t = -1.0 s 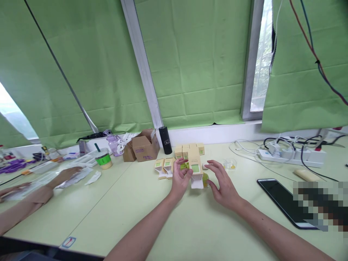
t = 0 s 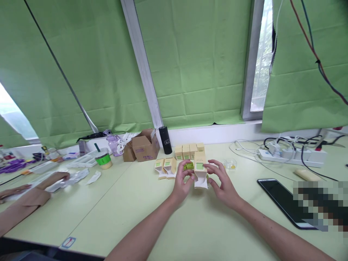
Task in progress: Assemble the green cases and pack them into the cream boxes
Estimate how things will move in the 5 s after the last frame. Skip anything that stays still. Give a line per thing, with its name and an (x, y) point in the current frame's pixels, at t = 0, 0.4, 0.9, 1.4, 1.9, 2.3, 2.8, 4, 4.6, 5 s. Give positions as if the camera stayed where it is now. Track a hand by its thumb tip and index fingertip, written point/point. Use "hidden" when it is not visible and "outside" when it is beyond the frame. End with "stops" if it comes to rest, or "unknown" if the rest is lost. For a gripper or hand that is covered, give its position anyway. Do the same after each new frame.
left hand: (195, 175)/(191, 163) (198, 176)/(196, 166) (197, 174)/(196, 167) (200, 177)/(198, 166) (207, 188)/(199, 163) (202, 180)/(197, 165) (199, 177)/(195, 165) stops

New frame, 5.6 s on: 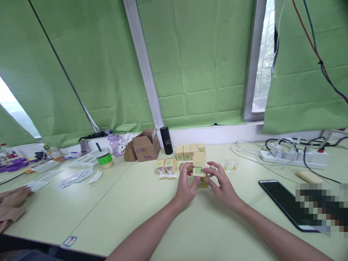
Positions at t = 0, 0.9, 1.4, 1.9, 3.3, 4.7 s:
cream cardboard box: (199, 166) (192, 165) (190, 169) (195, 176) (204, 183) (204, 186)
assembled green-lidded case: (204, 183) (204, 183) (204, 180) (210, 176) (207, 167) (203, 177)
left hand: (200, 176)/(195, 168) (195, 171)/(187, 163) (190, 173)/(184, 165) (194, 179)/(191, 168) (200, 177)/(198, 167) (195, 179)/(197, 167)
right hand: (207, 178)/(202, 172) (205, 187)/(197, 172) (209, 185)/(204, 173) (213, 180)/(209, 171) (211, 170)/(211, 162) (208, 180)/(204, 174)

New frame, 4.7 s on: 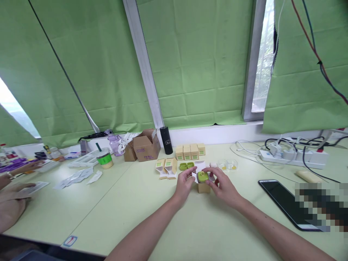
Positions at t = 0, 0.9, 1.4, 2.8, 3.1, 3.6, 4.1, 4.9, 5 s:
right hand: (208, 180)/(204, 174) (205, 177)/(202, 179) (208, 173)/(204, 175) (209, 172)/(210, 175) (209, 172)/(210, 175) (206, 175)/(204, 177) (205, 178)/(202, 180) (208, 176)/(205, 175) (208, 176)/(204, 172)

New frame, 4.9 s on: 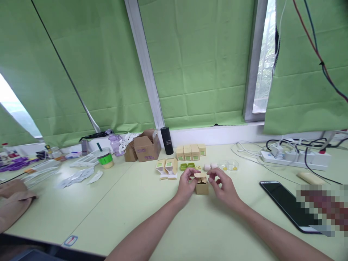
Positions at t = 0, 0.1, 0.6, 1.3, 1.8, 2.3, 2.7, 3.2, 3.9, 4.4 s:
cream cardboard box: (202, 185) (202, 185) (202, 185) (202, 185) (202, 185) (202, 185) (201, 185) (205, 183) (208, 169) (209, 152)
left hand: (200, 177)/(197, 174) (200, 177)/(197, 175) (195, 174)/(197, 174) (198, 178)/(199, 174) (199, 181)/(200, 175) (196, 176)/(197, 171) (193, 175)/(194, 172) (195, 175)/(195, 170) (204, 172)/(210, 159) (207, 153)/(211, 144)
right hand: (209, 177)/(206, 176) (209, 177)/(206, 173) (208, 180)/(206, 180) (209, 183)/(207, 185) (210, 185)/(207, 186) (214, 180)/(211, 176) (210, 188)/(207, 176) (219, 181)/(216, 181) stops

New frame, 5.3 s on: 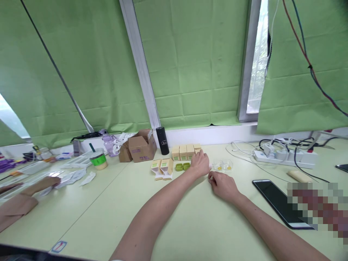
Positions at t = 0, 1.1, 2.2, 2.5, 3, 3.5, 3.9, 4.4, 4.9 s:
green case lid: (186, 166) (186, 166) (186, 166) (187, 166) (194, 179) (198, 176) stops
left hand: (208, 166)/(206, 159) (210, 165)/(205, 154) (184, 170)/(185, 167) (185, 168)/(185, 170) (189, 182)/(191, 187) (189, 181)/(192, 174) (190, 180)/(193, 175) stops
right hand: (214, 181)/(211, 180) (214, 181)/(210, 180) (214, 181)/(210, 180) (213, 181)/(210, 180) (204, 185)/(201, 173) (204, 181)/(200, 172) (203, 182)/(200, 171) stops

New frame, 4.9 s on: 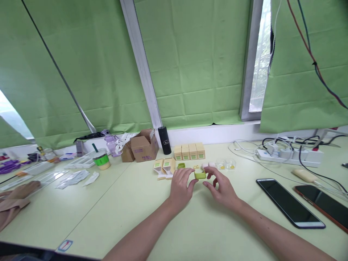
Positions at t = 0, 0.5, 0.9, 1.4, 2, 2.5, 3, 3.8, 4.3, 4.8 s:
green case lid: (200, 174) (199, 175) (200, 176) (202, 181) (189, 171) (189, 169) (192, 172) (196, 174) (198, 177) (199, 178)
small yellow insert: (198, 166) (198, 166) (198, 166) (198, 166) (197, 166) (200, 169) (205, 174) (206, 175) (201, 176) (201, 178)
left hand: (196, 178)/(196, 172) (196, 177)/(195, 175) (195, 176)/(196, 179) (192, 183)/(205, 177) (190, 176)/(187, 166) (191, 175)/(187, 165) (195, 177)/(190, 166) (199, 180)/(194, 169) (202, 184)/(198, 171) (203, 186)/(199, 172)
right hand: (205, 181)/(204, 170) (207, 181)/(202, 169) (205, 181)/(202, 171) (203, 183)/(201, 175) (205, 174)/(198, 172) (204, 171)/(198, 170) (206, 171)/(203, 170) (205, 174)/(206, 173) (206, 177)/(200, 175) (205, 177)/(200, 178)

